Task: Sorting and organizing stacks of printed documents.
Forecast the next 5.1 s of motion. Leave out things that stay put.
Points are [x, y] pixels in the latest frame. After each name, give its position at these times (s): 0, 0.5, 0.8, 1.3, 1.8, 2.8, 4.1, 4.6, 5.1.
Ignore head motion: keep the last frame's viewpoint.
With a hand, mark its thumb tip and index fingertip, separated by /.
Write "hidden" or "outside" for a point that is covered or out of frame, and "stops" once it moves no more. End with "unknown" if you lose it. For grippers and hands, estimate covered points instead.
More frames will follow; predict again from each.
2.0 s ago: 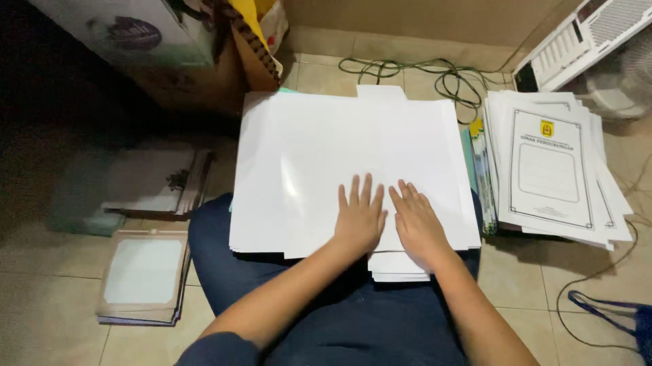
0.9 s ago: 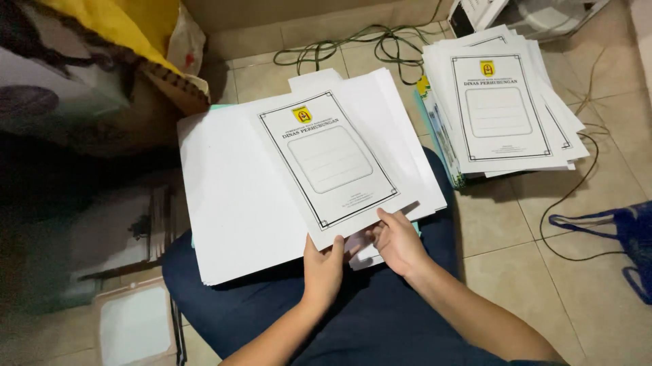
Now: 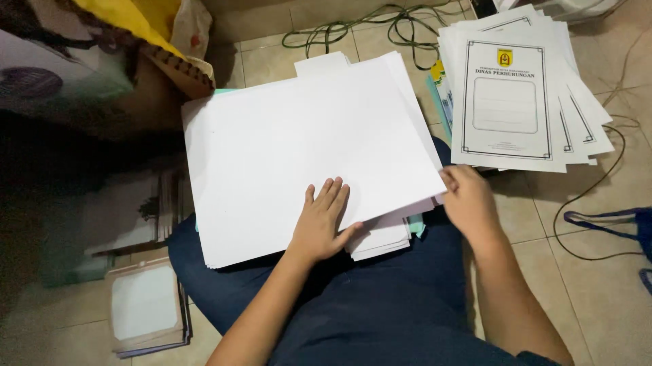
white printed folder with yellow logo: [314, 163] [305, 168] [284, 178] [276, 180] [282, 174] [284, 175] [276, 176] [284, 176] [275, 178]
left hand: [363, 228]/[344, 187] [336, 220]/[337, 192] [262, 199]/[299, 192] [246, 207]/[200, 183] [300, 135]/[293, 112] [290, 131]/[284, 108] [290, 134]/[284, 110] stops
right hand: [440, 176]/[441, 171] [439, 171]/[430, 169] [394, 167]/[339, 175] [330, 199]/[325, 170] [313, 160]/[314, 129] [296, 118]/[298, 89] [338, 212]/[341, 179] [291, 106]/[297, 78] [333, 208]/[331, 175]

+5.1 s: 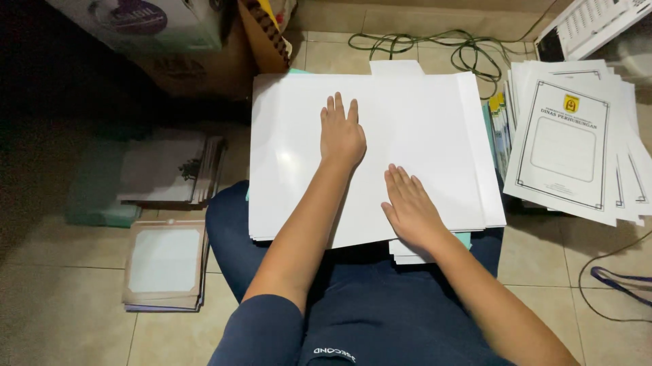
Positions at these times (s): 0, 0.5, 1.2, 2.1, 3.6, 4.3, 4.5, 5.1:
white printed folder with yellow logo: [331, 163] [338, 163] [343, 161] [332, 162] [333, 157] [347, 159] [464, 81] [528, 132]
left hand: [354, 126]/[351, 101] [352, 126]/[350, 102] [356, 116]/[367, 98] [351, 111]/[355, 102] [350, 105]/[354, 93] [378, 119]/[383, 111] [432, 162]/[429, 128] [452, 155]/[445, 121]
right hand: [385, 204]/[389, 172] [361, 104]/[374, 78] [389, 193]/[388, 164] [373, 173]/[372, 142] [371, 195]/[381, 162] [385, 197]/[379, 187] [456, 169]/[459, 146] [485, 219]/[469, 212]

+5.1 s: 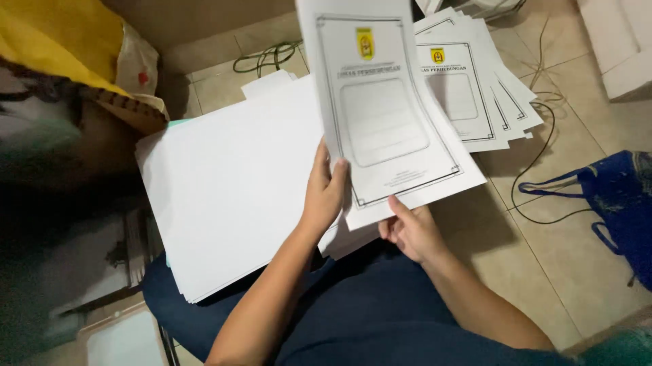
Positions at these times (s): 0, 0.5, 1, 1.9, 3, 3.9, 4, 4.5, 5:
white printed folder with yellow logo: [382, 117] [431, 100] [437, 97] [466, 86] stops
white printed folder with yellow logo: [255, 188] [255, 188] [255, 188] [255, 188] [280, 183] [276, 179] [282, 174] [244, 197] [233, 209]
left hand: [336, 157]/[320, 128] [306, 167]/[311, 160] [305, 170]/[309, 164] [312, 177]/[310, 168] [364, 198]/[336, 184] [376, 208]/[374, 190] [359, 210]/[357, 196] [210, 228]/[233, 210] [274, 158]/[267, 141]
right hand: [393, 200]/[380, 197] [429, 153]/[423, 154] [438, 148]/[438, 148] [410, 151]/[411, 151] [389, 193]/[396, 174] [394, 172]/[389, 162] [409, 165]/[406, 155] [302, 206]/[298, 181] [308, 206]/[304, 176]

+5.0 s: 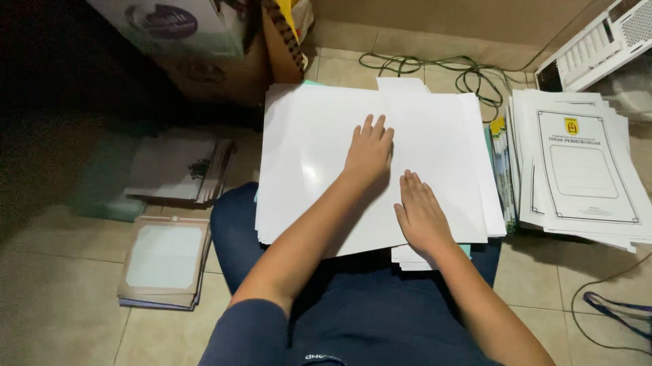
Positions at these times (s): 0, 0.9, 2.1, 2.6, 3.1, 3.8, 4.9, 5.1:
left hand: [387, 149]/[388, 130] [377, 136]/[368, 112] [375, 136]/[366, 111] [371, 137]/[367, 111] [369, 140]/[363, 115] [372, 138]/[362, 113] [367, 137]/[361, 113] [376, 134]/[368, 108]
right hand: [396, 205]/[404, 176] [404, 204]/[407, 175] [380, 127]/[391, 103] [407, 208]/[420, 179] [373, 109]/[385, 86] [383, 153]/[388, 126] [370, 106]/[383, 83] [390, 168]/[401, 141]

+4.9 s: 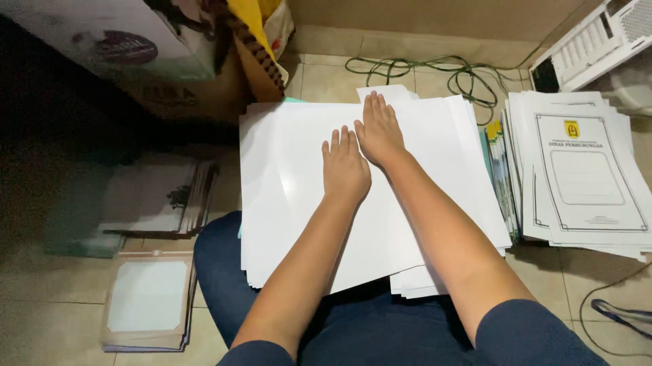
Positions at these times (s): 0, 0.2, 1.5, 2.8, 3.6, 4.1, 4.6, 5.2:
left hand: [358, 156]/[350, 130] [367, 153]/[356, 125] [363, 145]/[351, 119] [356, 151]/[352, 123] [354, 148]/[349, 122] [376, 150]/[369, 122] [376, 170]/[381, 148] [361, 166]/[350, 138]
right hand: [358, 122]/[371, 95] [384, 189]/[394, 160] [382, 203]/[388, 173] [359, 116]/[370, 89] [360, 125]/[367, 100] [403, 231]/[411, 199] [402, 233]/[407, 200] [378, 170]/[383, 142]

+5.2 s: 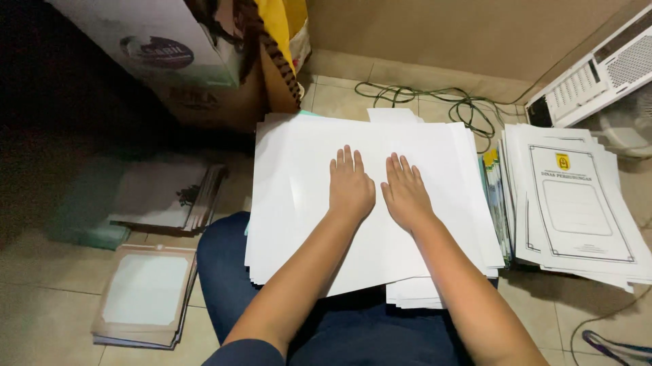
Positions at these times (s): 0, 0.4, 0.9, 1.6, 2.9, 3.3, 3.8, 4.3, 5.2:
left hand: [368, 178]/[359, 151] [375, 184]/[367, 156] [373, 180]/[367, 154] [379, 177]/[379, 154] [369, 169]/[365, 147] [372, 166]/[364, 147] [378, 170]/[369, 146] [387, 163]/[380, 137] [380, 187]/[382, 165]
right hand: [384, 183]/[390, 158] [388, 211]/[391, 183] [387, 196]/[397, 170] [392, 213]/[404, 185] [386, 220]/[392, 191] [377, 169]/[384, 145] [392, 222]/[406, 193] [393, 231]/[404, 202] [389, 216]/[403, 188]

